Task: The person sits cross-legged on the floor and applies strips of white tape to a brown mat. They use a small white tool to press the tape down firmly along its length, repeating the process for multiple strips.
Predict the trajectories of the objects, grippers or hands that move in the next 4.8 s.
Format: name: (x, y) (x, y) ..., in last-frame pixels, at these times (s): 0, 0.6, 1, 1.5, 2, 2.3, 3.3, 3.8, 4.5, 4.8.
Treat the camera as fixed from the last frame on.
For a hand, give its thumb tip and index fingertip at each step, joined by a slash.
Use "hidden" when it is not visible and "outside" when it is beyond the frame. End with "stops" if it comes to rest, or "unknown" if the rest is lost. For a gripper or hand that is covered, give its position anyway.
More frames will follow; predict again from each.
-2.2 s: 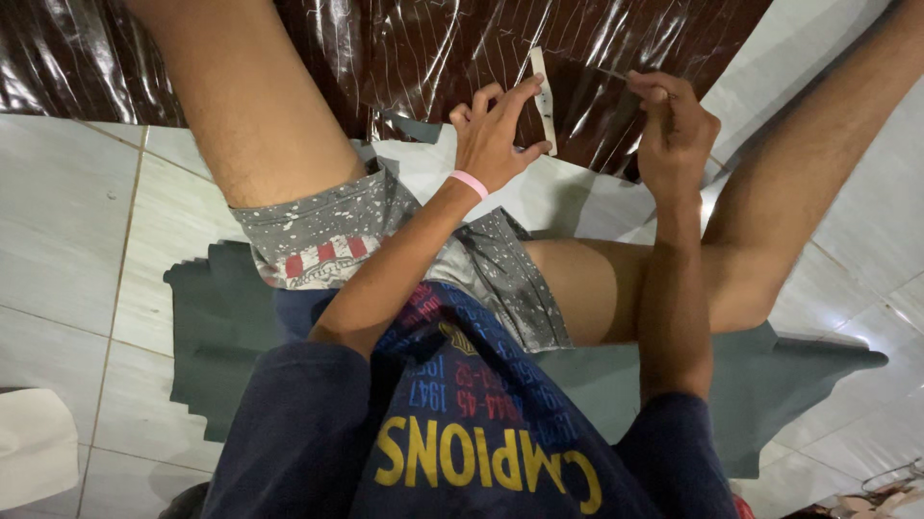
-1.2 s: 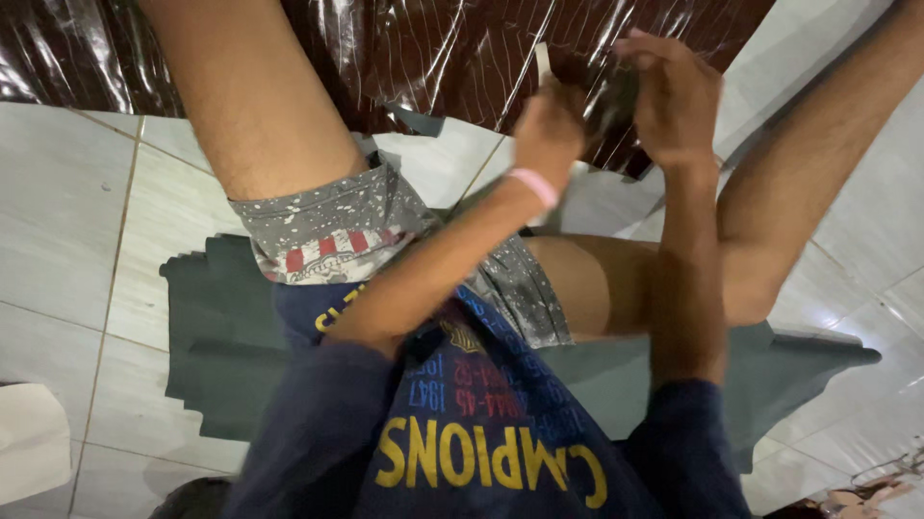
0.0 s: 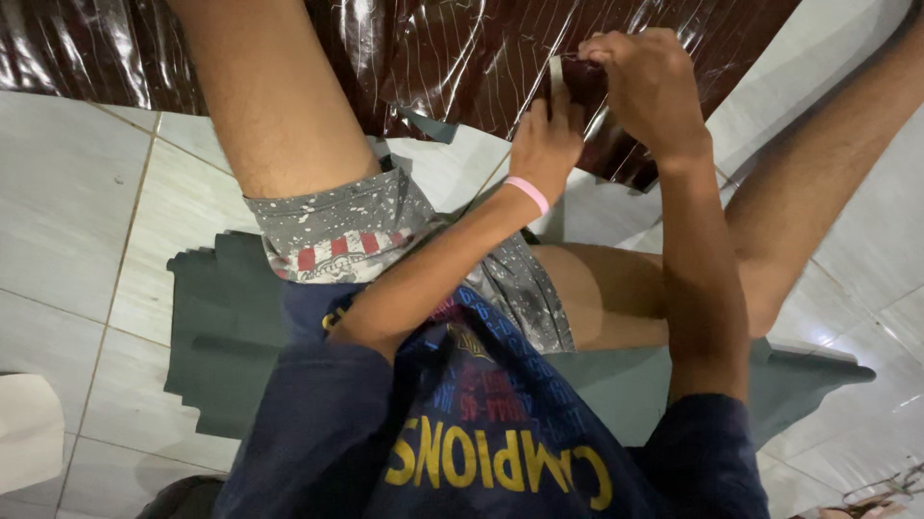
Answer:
narrow white template strip: (559, 94) (557, 103) (557, 104) (557, 105) (560, 108) (555, 113) (576, 107) (570, 109) (573, 109) (570, 91)
thin pen: (585, 59) (581, 165) (585, 156) (581, 126) (579, 105) (662, 95) (682, 109) (690, 115) hidden hidden
left hand: (560, 135)/(566, 105) (557, 150)/(546, 125) (556, 151)/(546, 122) (556, 151)/(537, 129) (555, 152)/(547, 116) (528, 96)/(548, 78) (572, 159)/(563, 79) (573, 157)/(557, 78) (575, 152)/(565, 87) (576, 143)/(574, 114)
right hand: (607, 56)/(592, 63) (604, 184)/(591, 179) (606, 170)/(599, 164) (608, 137)/(595, 124) (602, 116)/(594, 109) (702, 103)/(683, 101) (585, 158)/(582, 95) (582, 158)/(583, 100) (588, 161)/(589, 97) (679, 66)/(717, 16)

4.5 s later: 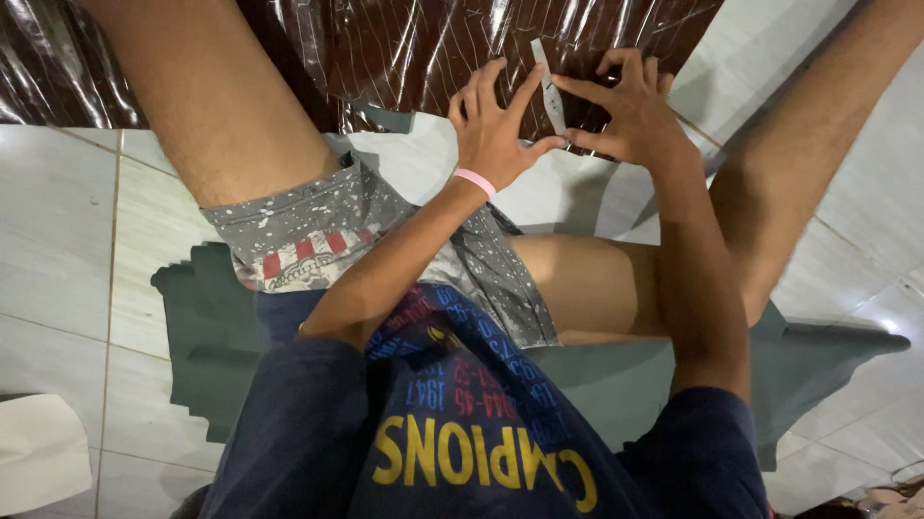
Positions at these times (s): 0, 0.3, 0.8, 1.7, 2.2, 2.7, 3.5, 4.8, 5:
narrow white template strip: (550, 94) (546, 76) (551, 89) (555, 90) (549, 96) (554, 99) (556, 97) outside outside
thin pen: hidden hidden hidden (569, 52) (582, 157) (586, 148) (577, 106) hidden hidden
glossy brown mat with grey-green backing: (401, 43) (401, 43) (401, 43) (401, 43) (401, 43) (401, 43) (401, 43) (465, 133) (419, 110)
left hand: (556, 138)/(539, 72) (558, 128)/(553, 99) (580, 126)/(576, 95) (554, 135)/(560, 107) (559, 135)/(547, 87) (558, 135)/(550, 90) (559, 136)/(546, 100) outside outside
right hand: (570, 147)/(565, 80) (652, 40)/outside (577, 143)/(556, 135) (602, 55)/(586, 60) (609, 174)/(596, 170) (610, 155)/(596, 148) (596, 115)/(586, 106) (881, 175)/outside unknown

